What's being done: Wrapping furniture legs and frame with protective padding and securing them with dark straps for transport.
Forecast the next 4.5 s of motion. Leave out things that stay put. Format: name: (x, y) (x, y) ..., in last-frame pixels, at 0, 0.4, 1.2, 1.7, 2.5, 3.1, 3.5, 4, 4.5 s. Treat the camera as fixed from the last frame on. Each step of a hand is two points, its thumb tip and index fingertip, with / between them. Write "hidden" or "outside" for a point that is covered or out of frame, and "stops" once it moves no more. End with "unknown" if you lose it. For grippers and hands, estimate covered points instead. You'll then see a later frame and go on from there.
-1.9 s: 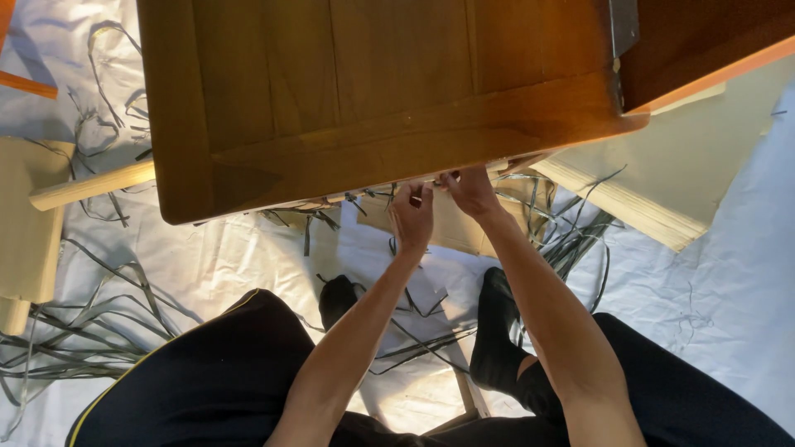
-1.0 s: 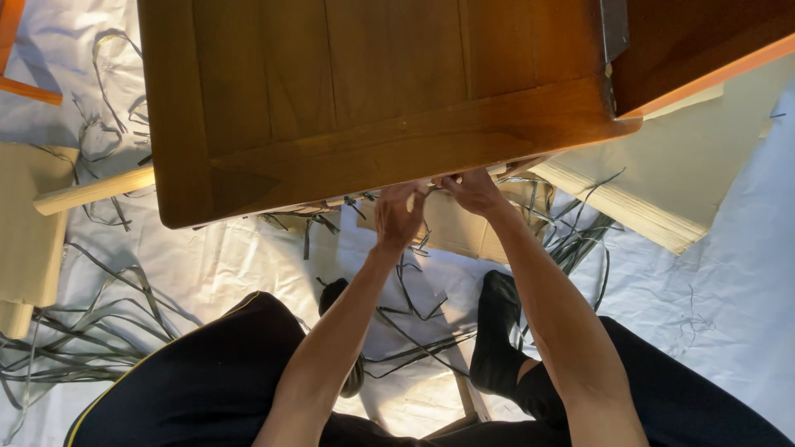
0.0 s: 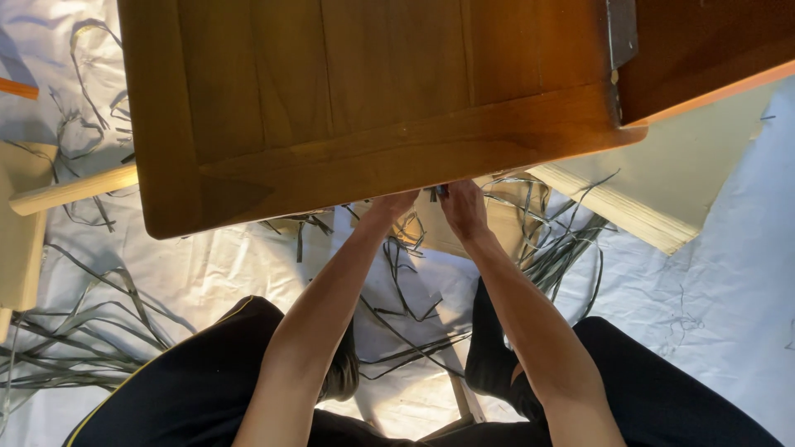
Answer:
short dark strap: hidden hidden (472, 216) (522, 212) (435, 220) (483, 250) (505, 245) (494, 221) (470, 232)
left hand: (423, 170)/(423, 158) (439, 176)/(423, 152) (398, 214)/(399, 204) (403, 291)/(393, 271) (402, 283)/(401, 271) outside outside (439, 196)/(443, 190) (390, 236)/(389, 232)
right hand: (440, 185)/(443, 172) (439, 185)/(441, 171) (450, 246)/(454, 236) (495, 237)/(500, 227) (448, 241)/(451, 229) (484, 259)/(489, 255) (504, 259)/(508, 251) (498, 222)/(493, 216) (501, 208)/(490, 204)

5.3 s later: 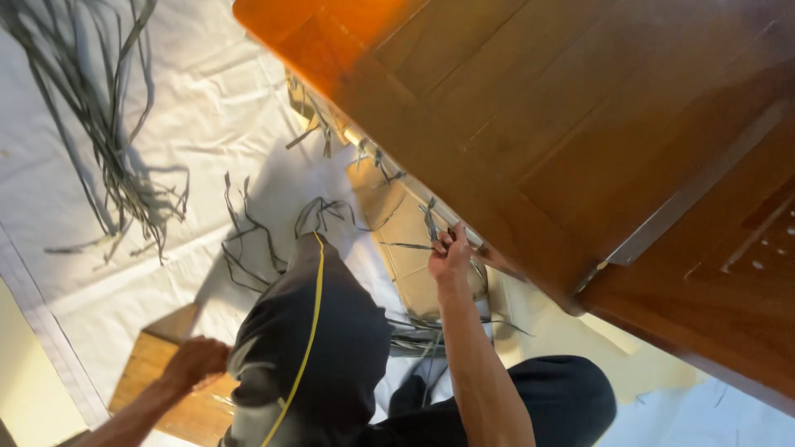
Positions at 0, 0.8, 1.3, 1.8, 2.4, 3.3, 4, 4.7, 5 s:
small wooden stool: (168, 387) (121, 224) (141, 231) (185, 209) stops
short dark strap: (425, 246) (449, 248) (458, 264) (467, 264) (465, 243) (463, 228) (479, 221) (466, 223) (462, 224)
left hand: (223, 360)/(212, 367) (191, 197)/(170, 205) (200, 174)/(174, 185) unknown
right hand: (460, 223)/(457, 229) (484, 228)/(470, 236) (493, 248)/(481, 249) (500, 240)/(488, 242) (488, 235)/(477, 239) (455, 239)/(456, 244) (536, 175)/(519, 179) (458, 240)/(462, 236) (449, 227)/(442, 233)

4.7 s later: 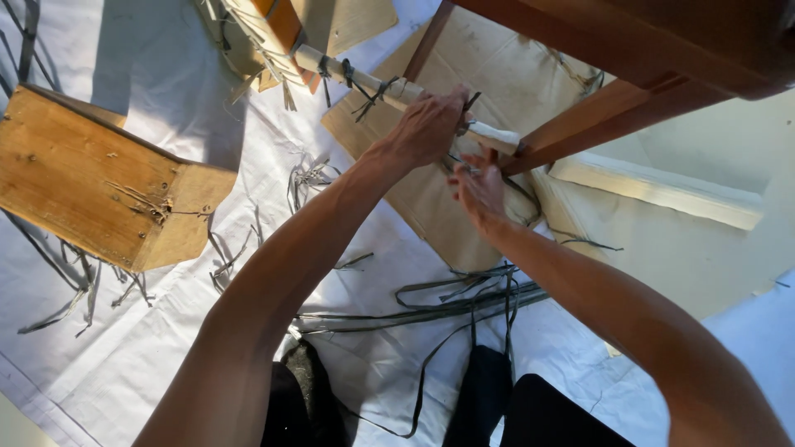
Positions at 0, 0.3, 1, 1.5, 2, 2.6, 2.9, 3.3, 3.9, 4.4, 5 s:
short dark strap: (462, 124) (458, 128) (464, 120) (463, 115) (470, 115) (456, 109) (460, 109) (464, 109) (470, 115) (473, 110) (476, 105)
left hand: (470, 116)/(459, 109) (467, 119)/(458, 113) (459, 131)/(451, 138) (451, 130)/(442, 134) (443, 146)/(444, 146) (454, 115)/(444, 118) (452, 114)/(461, 108) (458, 102)/(469, 125) (444, 141)/(441, 158) (446, 139)/(431, 150) (473, 105)/(470, 98)
right hand: (459, 155)/(463, 152) (444, 144)/(438, 157) (464, 155)/(462, 149) (475, 96)/(478, 92) (506, 49)/(510, 52) (463, 124)/(458, 119) (462, 117)/(464, 116) (477, 117)/(476, 110) (496, 78)/(501, 65) (469, 136)/(469, 122) (469, 126)/(472, 119)

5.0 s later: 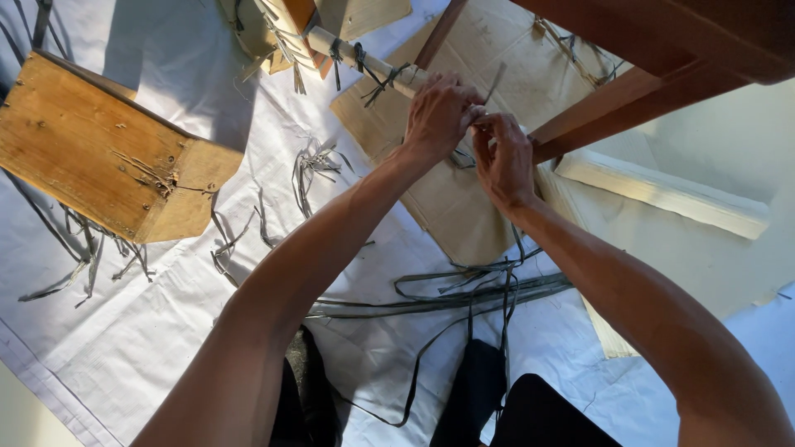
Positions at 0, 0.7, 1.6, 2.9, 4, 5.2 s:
left hand: (478, 109)/(476, 102) (469, 120)/(468, 112) (467, 112)/(463, 105) (461, 122)/(459, 114) (461, 129)/(461, 115) (460, 116)/(453, 111)
right hand: (473, 130)/(477, 123) (484, 111)/(492, 111) (472, 117)/(471, 116) (477, 115)/(471, 119) (470, 124)/(466, 121) (475, 143)/(483, 152)

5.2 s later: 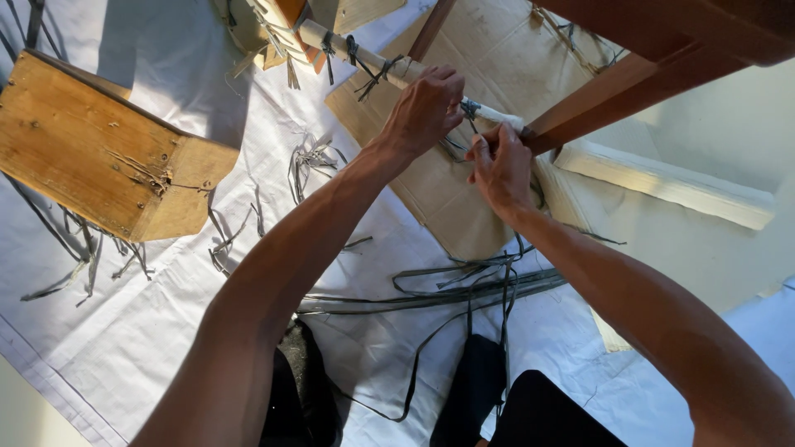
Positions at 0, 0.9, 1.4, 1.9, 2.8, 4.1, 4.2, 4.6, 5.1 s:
short dark strap: (470, 110) (457, 97) stops
short dark strap: (340, 156) (368, 164) (378, 158) (418, 139) (473, 118) (477, 103) (470, 115) (470, 119) (472, 110)
left hand: (458, 107)/(451, 102) (365, 187)/(368, 179) (383, 192)/(388, 177) (409, 144)/(420, 129) (473, 130)/(476, 118) (480, 92)/(473, 95) (470, 108)/(465, 111) (490, 99)/(482, 105) (469, 109)/(466, 105)
right hand: (474, 134)/(482, 144) (484, 193)/(493, 176) (488, 202)/(493, 192) (444, 170)/(434, 180) (492, 97)/(492, 78) (458, 139)/(447, 149) (451, 143)/(442, 151) (443, 151)/(438, 161) (509, 170)/(506, 174)

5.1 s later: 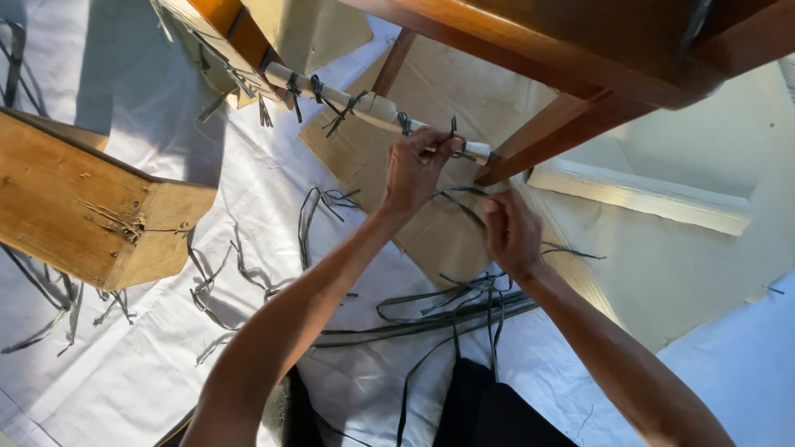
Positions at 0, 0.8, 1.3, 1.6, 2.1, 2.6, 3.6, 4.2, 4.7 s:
short dark strap: (457, 143) (463, 134) (465, 143) (464, 141) (474, 130) (471, 132) (472, 132) (465, 136) (465, 137)
left hand: (459, 136)/(457, 132) (453, 139)/(455, 131) (448, 177)/(453, 176) (447, 184)/(446, 174) (468, 143)/(468, 136) (459, 140)/(464, 141) (465, 148)/(459, 144) (445, 148)/(446, 162) (449, 165)/(449, 170)
right hand: (504, 192)/(501, 196) (470, 136)/(472, 128) (484, 93)/(492, 76) (480, 131)/(489, 134) (470, 155)/(467, 141) (471, 149)/(469, 143) (471, 155)/(472, 145) (482, 137)/(482, 133) (464, 162)/(467, 148)

